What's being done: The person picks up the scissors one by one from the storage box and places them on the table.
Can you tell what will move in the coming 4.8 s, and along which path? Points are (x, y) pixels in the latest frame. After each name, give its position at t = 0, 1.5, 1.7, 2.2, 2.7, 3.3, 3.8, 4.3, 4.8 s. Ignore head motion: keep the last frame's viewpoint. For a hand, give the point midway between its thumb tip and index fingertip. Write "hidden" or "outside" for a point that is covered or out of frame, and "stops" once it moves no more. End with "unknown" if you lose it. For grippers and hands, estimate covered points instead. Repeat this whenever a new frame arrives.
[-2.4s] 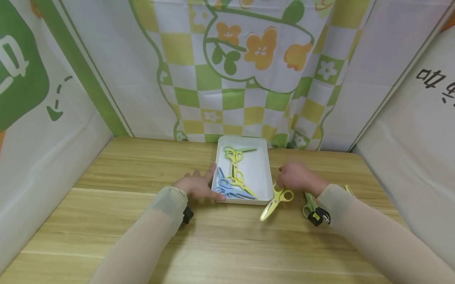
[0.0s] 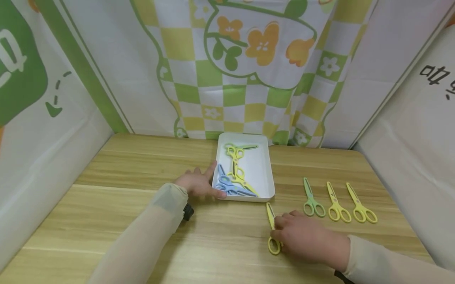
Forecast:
yellow scissors: (273, 229) (291, 196) stops
blue scissors: (235, 188) (235, 188) (235, 188) (235, 188) (235, 188) (235, 188) (235, 188) (233, 188) (235, 177)
right hand: (273, 237) (286, 201) (285, 185) (266, 161) (242, 154) (240, 163) (224, 172) (222, 173) (231, 162)

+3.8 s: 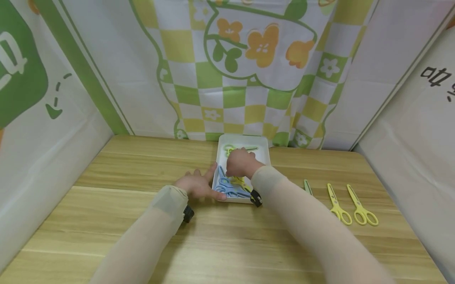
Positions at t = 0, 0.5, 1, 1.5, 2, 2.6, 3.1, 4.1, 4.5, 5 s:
blue scissors: (234, 190) (233, 190) (235, 179) (241, 171) (253, 185) (265, 217) (258, 232) (261, 242) (262, 236) (272, 228)
right hand: (224, 174) (222, 174) (231, 163) (243, 156) (252, 170) (260, 198) (254, 215) (255, 258) (258, 256) (267, 245)

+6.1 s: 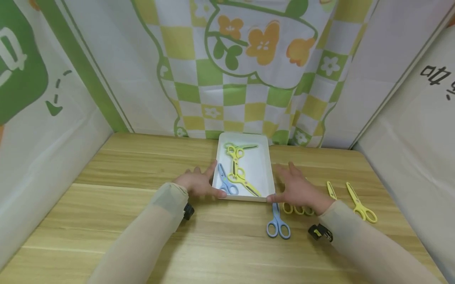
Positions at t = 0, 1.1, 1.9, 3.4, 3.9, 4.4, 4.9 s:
yellow scissors: (236, 159) (236, 159) (236, 159) (240, 167) (241, 167) (237, 171) (232, 175)
left hand: (215, 175) (214, 176) (214, 175) (227, 170) (240, 158) (243, 161) (235, 156)

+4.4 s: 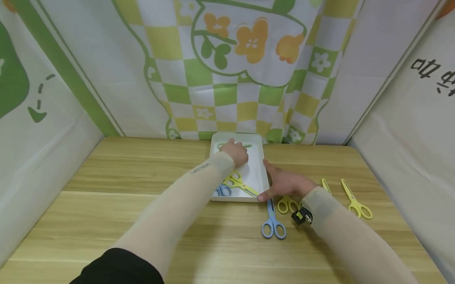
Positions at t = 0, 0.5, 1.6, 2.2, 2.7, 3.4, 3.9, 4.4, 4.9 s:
yellow scissors: (230, 172) (226, 176) (233, 169) (234, 157) (230, 175) (230, 232) (233, 229) (236, 229) (247, 227)
left hand: (236, 162) (228, 157) (222, 152) (209, 156) (202, 178) (204, 225) (222, 243) (225, 250) (235, 244)

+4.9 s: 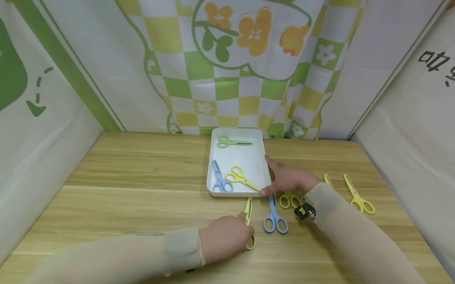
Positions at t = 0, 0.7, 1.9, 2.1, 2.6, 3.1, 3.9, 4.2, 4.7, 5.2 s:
yellow scissors: (241, 179) (241, 179) (241, 179) (241, 179) (241, 179) (241, 176) (239, 161) (236, 160) (234, 168) (227, 191)
left hand: (236, 239) (246, 232) (229, 161) (231, 164) (233, 170) (231, 162) (223, 156) (218, 158) (214, 171) (208, 194)

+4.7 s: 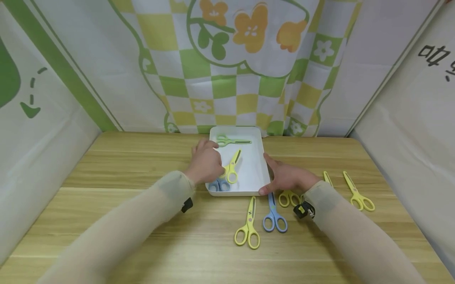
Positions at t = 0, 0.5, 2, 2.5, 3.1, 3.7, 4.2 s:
yellow scissors: (232, 167) (226, 190) (220, 228) (224, 225) stops
blue scissors: (218, 185) (218, 185) (218, 185) (218, 185) (218, 185) (222, 172) hidden
left hand: (212, 171) (206, 194) (210, 234) (214, 231) (223, 199) (225, 188) unknown

